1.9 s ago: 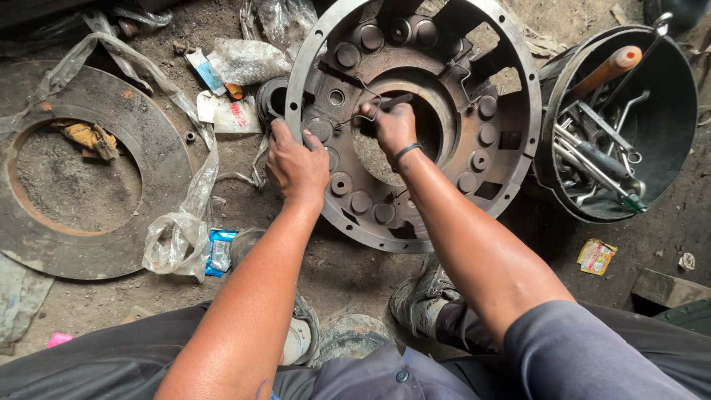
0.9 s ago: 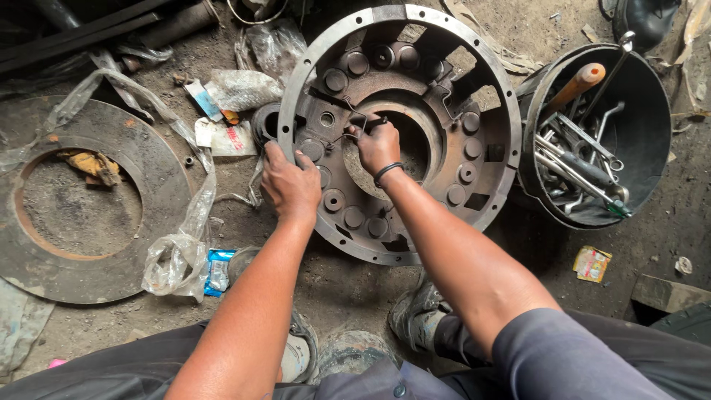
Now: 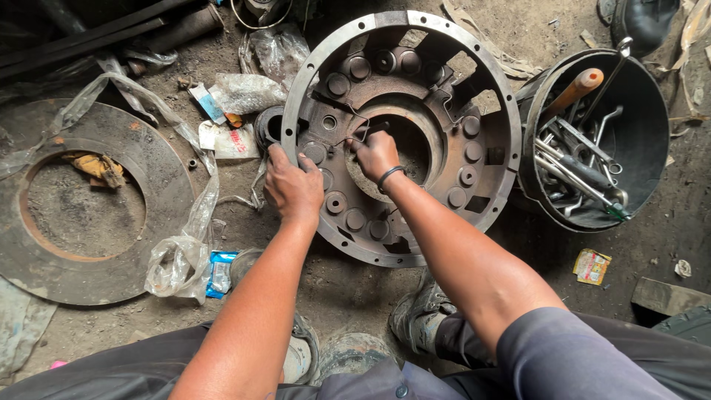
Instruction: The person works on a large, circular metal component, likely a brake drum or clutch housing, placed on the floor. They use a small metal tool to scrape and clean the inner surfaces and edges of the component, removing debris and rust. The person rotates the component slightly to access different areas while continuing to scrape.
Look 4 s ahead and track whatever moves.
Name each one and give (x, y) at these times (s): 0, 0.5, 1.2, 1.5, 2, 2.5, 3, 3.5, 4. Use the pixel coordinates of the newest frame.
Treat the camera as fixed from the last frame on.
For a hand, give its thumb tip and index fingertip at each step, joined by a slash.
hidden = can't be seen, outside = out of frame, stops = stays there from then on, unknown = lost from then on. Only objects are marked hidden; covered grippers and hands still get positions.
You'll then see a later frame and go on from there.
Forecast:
small dark metal scraper: (371, 131) (371, 123) (365, 144) (362, 171) (374, 170) (395, 166) (444, 152) (455, 136) (452, 137)
right hand: (347, 138)/(351, 137) (350, 134)/(352, 141) (352, 160)/(349, 162) (362, 185)/(359, 180) (372, 192)/(377, 189) (393, 192)/(398, 185) (436, 146)/(434, 148) (446, 142)/(449, 133) (451, 147)/(450, 143)

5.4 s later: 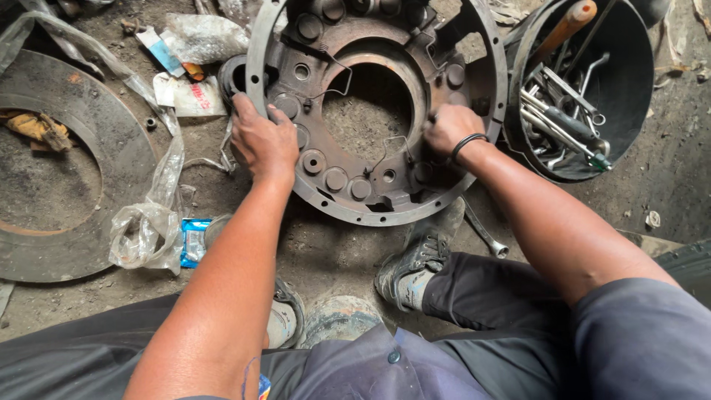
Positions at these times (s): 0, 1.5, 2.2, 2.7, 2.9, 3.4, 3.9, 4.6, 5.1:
small dark metal scraper: (431, 120) (416, 134) (387, 138) (384, 133) (370, 141) (425, 96) (409, 72) (379, 29) (377, 30)
right hand: (427, 127)/(432, 126) (421, 136)/(422, 135) (398, 141)/(402, 147) (391, 139)/(394, 140) (381, 146)/(374, 149) (431, 97)/(433, 96) (412, 74)/(416, 79) (375, 30)/(377, 36) (369, 26)/(377, 30)

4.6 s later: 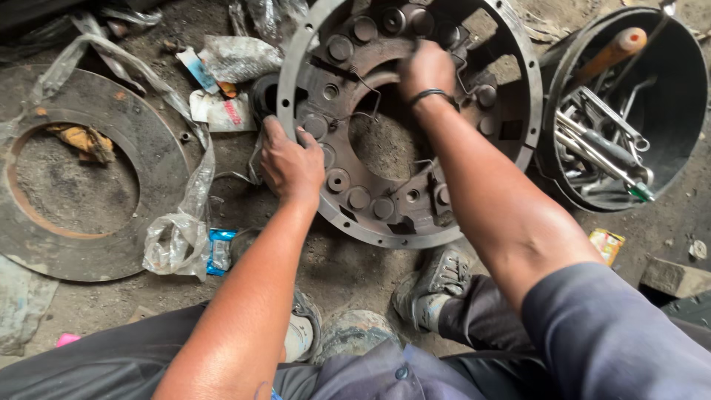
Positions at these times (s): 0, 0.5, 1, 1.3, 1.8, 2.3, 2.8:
small dark metal scraper: (412, 51) (409, 51) (385, 60) (380, 59) (419, 55) (387, 66) (427, 50)
right hand: (408, 52)/(410, 57) (402, 48)/(410, 51) (376, 58)/(383, 58) (371, 64)/(374, 64) (403, 48)/(405, 53) (372, 68)/(376, 67) (406, 48)/(413, 52)

